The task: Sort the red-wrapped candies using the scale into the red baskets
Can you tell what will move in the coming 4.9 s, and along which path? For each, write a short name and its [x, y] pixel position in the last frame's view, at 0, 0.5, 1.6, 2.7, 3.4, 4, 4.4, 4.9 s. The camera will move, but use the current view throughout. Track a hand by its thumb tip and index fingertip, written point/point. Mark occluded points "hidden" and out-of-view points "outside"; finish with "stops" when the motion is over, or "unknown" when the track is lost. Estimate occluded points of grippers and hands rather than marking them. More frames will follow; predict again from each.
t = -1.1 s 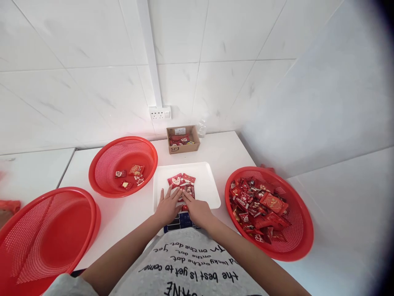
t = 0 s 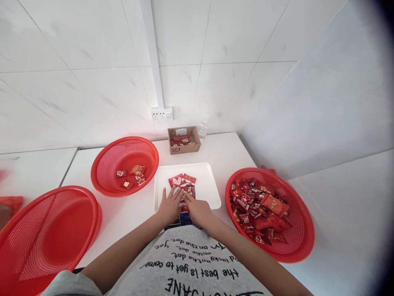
left hand: [181, 205]/[184, 191] [181, 205]/[184, 191] [182, 192]/[183, 184] [183, 200]/[181, 188] [183, 196]/[182, 183] [188, 199]/[188, 180] [189, 201]/[188, 183] [183, 197]/[184, 182]
right hand: [192, 210]/[182, 195] [193, 212]/[185, 199] [193, 209]/[185, 199] [193, 204]/[187, 192] [195, 192]/[189, 180] [193, 196]/[186, 186] stops

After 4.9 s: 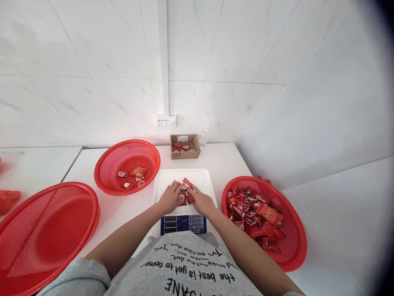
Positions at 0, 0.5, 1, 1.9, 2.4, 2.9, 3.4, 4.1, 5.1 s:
small red-wrapped candy: hidden hidden hidden [191, 197] [192, 217] [190, 216] [190, 219] [186, 216] [191, 216]
left hand: [182, 200]/[183, 185] [184, 201]/[186, 184] [184, 197]/[187, 185] [187, 199]/[184, 183] [191, 218]/[191, 212] [188, 206]/[186, 213] [191, 208]/[185, 223] [194, 213]/[186, 224] [201, 222]/[196, 232]
right hand: [192, 199]/[186, 189] [192, 198]/[186, 190] [192, 198]/[188, 191] [192, 199]/[189, 191] [191, 221]/[187, 219] [194, 216]/[195, 229] [194, 217]/[195, 232] [193, 218]/[195, 231] [193, 228]/[193, 233]

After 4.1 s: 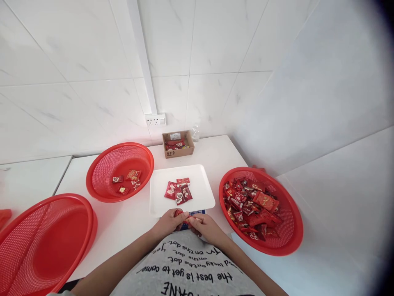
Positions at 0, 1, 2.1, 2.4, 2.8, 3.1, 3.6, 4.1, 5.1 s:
red plastic mesh basket: [120, 172] [120, 172] [120, 172] [120, 172] [103, 211] [87, 246] [34, 241] [40, 240] [40, 240]
red plastic mesh basket: [42, 246] [42, 246] [42, 246] [42, 246] [50, 203] [53, 186] [113, 169] [117, 167] [120, 167]
left hand: [189, 212]/[183, 223] [198, 220]/[194, 229] [124, 195]/[109, 186] [101, 197]/[72, 199] unknown
right hand: [188, 217]/[193, 229] [190, 227]/[190, 231] [223, 205]/[231, 192] [216, 209]/[216, 198] stops

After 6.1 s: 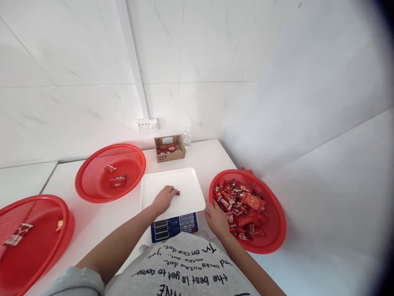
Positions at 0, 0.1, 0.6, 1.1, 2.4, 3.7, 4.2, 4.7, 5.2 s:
red candy packet with white lettering: hidden hidden hidden hidden [235, 198] [167, 200] [158, 197] [162, 191] [164, 200]
square red candy packet: hidden hidden hidden hidden [232, 190] [190, 198] [182, 195] [175, 191] [174, 193]
long narrow red candy packet: hidden hidden hidden hidden hidden hidden hidden [182, 185] [172, 179]
left hand: [171, 195]/[178, 193] [163, 190]/[170, 186] [140, 186]/[138, 179] [169, 200]/[168, 191] [222, 197]/[220, 193] [166, 197]/[164, 198] [156, 193]/[159, 193] [164, 206]/[167, 194] [165, 203]/[168, 200]
right hand: [209, 213]/[205, 201] [208, 212]/[205, 201] [215, 202]/[217, 194] [235, 200]/[236, 194] [237, 188]/[231, 188] [190, 200]/[189, 197] [177, 197]/[178, 190] [177, 191]/[177, 181] [177, 200]/[171, 191]

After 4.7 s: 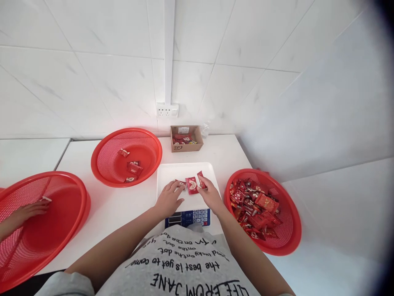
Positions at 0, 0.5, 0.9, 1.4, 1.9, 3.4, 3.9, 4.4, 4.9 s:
red candy packet with white lettering: [180, 183] [180, 192] hidden hidden hidden [177, 191] stops
long narrow red candy packet: [201, 180] [190, 172] [191, 173] hidden hidden [198, 179] stops
red and white patterned candy packet: hidden hidden hidden hidden hidden [192, 218] [189, 204] [175, 187] [178, 181]
left hand: [182, 199]/[185, 187] [183, 196]/[185, 193] [192, 193]/[194, 176] [192, 185]/[191, 173] [195, 187]/[193, 177] [196, 207]/[193, 216] [190, 200]/[187, 208] [177, 179]/[173, 188] [178, 178]/[170, 186]
right hand: [198, 186]/[197, 175] [194, 193]/[188, 184] [198, 198]/[190, 192] [197, 205]/[192, 196] [229, 194]/[224, 186] [197, 211]/[193, 208] [195, 209]/[194, 215] [196, 213]/[193, 214] [197, 215]/[195, 215]

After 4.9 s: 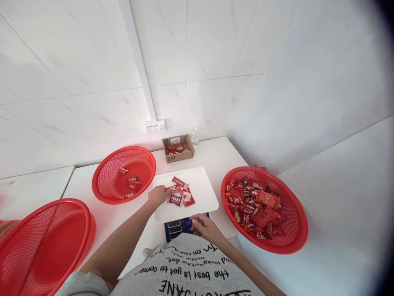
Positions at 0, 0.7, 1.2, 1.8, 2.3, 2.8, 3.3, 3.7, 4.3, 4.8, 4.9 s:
red plastic mesh basket: [42, 250] [42, 250] [42, 250] [42, 250] [42, 250] [42, 250] [76, 213] [92, 196] [110, 177] [120, 178] [120, 178]
red plastic mesh basket: [124, 175] [124, 175] [124, 175] [124, 175] [124, 175] [124, 175] [108, 191] [91, 209] [36, 263] stops
small pile of red-wrapped candies: [131, 183] [131, 183] [131, 183] [131, 183] [131, 183] [131, 183] [118, 195] [105, 207] [69, 239] stops
left hand: [172, 187]/[166, 195] [177, 186]/[169, 195] [179, 187]/[172, 189] [191, 199]/[189, 182] [184, 198]/[181, 186] [112, 195]/[88, 194] unknown
right hand: [190, 220]/[190, 221] [191, 221]/[191, 221] [192, 221]/[192, 221] [197, 219]/[194, 218] [190, 210]/[187, 198] [230, 209]/[232, 204] stops

